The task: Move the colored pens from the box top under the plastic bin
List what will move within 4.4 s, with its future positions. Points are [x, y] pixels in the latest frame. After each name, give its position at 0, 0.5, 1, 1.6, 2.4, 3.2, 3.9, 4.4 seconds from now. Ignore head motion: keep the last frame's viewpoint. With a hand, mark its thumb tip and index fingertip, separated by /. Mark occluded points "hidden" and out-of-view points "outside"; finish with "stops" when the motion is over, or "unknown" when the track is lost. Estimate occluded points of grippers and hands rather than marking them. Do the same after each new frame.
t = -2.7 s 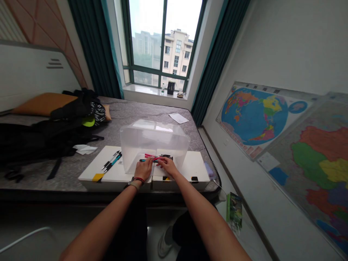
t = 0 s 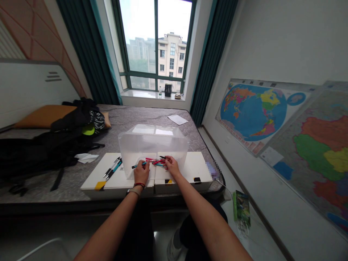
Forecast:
teal pen with black grip: [140, 165] [141, 165] [146, 165] [142, 164] [150, 163] [157, 164] [161, 160] [162, 158]
left hand: [149, 161]/[147, 164] [150, 162]/[148, 165] [155, 164]/[152, 166] [150, 162]/[149, 165] [151, 169]/[155, 168] [155, 169]/[160, 166] [154, 166]/[157, 166] [146, 160]/[150, 162]
right hand: [165, 160]/[165, 157] [165, 161]/[165, 155] [162, 163]/[161, 163] [164, 161]/[164, 157] [163, 162]/[162, 163] [160, 164]/[159, 160] [165, 159]/[166, 158] [163, 162]/[162, 163]

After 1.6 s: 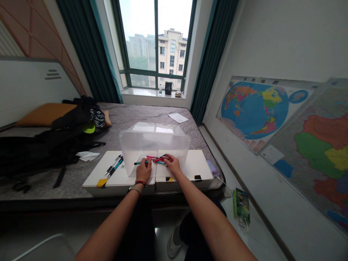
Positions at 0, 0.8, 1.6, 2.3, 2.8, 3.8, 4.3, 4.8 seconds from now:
teal pen with black grip: [142, 162] [151, 161] [158, 162] [162, 158] stops
left hand: [151, 160]/[150, 163] [152, 167]/[156, 166] [156, 167]/[160, 165] [155, 165]/[158, 164] [147, 158]/[151, 160] [150, 161]/[152, 162] [113, 161]/[114, 163] [122, 164]/[121, 165]
right hand: [164, 160]/[165, 155] [163, 160]/[163, 162] [161, 162]/[160, 158] [166, 157]/[166, 156] [164, 160]/[163, 161] [160, 166]/[159, 167] [163, 161]/[161, 165] [164, 161]/[163, 165]

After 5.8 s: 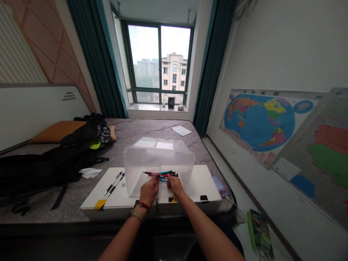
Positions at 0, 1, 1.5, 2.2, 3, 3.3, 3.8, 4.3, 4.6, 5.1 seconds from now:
left hand: [158, 179]/[158, 175] [160, 183]/[159, 180] [159, 182]/[159, 179] [155, 181]/[156, 176] [155, 180]/[157, 181] [154, 179]/[156, 181] stops
right hand: [168, 174]/[167, 187] [167, 175]/[167, 185] [167, 175]/[167, 183] [169, 173]/[170, 182] [169, 174]/[168, 180] [169, 173]/[168, 181] [167, 174]/[167, 181] [165, 175]/[166, 181] [166, 176]/[167, 179] [165, 175]/[167, 185]

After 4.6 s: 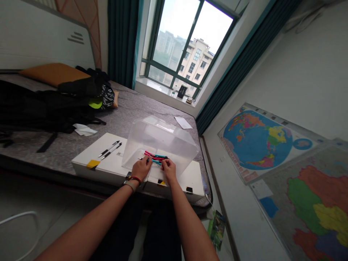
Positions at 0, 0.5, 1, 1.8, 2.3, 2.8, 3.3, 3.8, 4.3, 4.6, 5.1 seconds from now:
teal pen with black grip: [147, 159] [147, 159] [146, 159] [147, 160] [148, 160] [146, 153] [149, 162] [153, 163] stops
left hand: [151, 159]/[149, 161] [151, 159]/[150, 161] [150, 158]/[149, 161] [151, 158]/[151, 160] [154, 163]/[157, 159] [147, 158]/[150, 156] [153, 163]/[155, 159] [157, 165]/[156, 163] stops
right hand: [163, 160]/[163, 163] [163, 159]/[161, 168] [163, 161]/[163, 161] [159, 162]/[157, 163] [160, 163]/[159, 160] [159, 162]/[157, 165] [170, 157]/[164, 167] [164, 159]/[161, 167] stops

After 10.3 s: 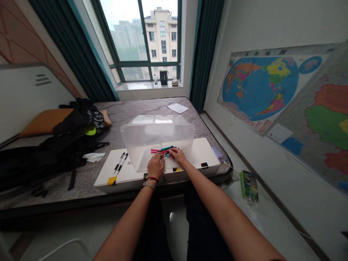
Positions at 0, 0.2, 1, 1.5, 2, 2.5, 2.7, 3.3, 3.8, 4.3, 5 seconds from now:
teal pen with black grip: [162, 155] [162, 157] [160, 156] [160, 157] [161, 157] [161, 157] [160, 158] [160, 158] [149, 157] [148, 156] [153, 147]
left hand: [163, 158]/[165, 155] [164, 158]/[164, 157] [163, 158]/[163, 156] [163, 157]/[163, 156] [163, 157]/[163, 156] [165, 158]/[165, 156] [163, 157]/[162, 154] [163, 157]/[163, 156] [152, 155]/[151, 151] [151, 153]/[149, 153] [149, 148]/[151, 148]

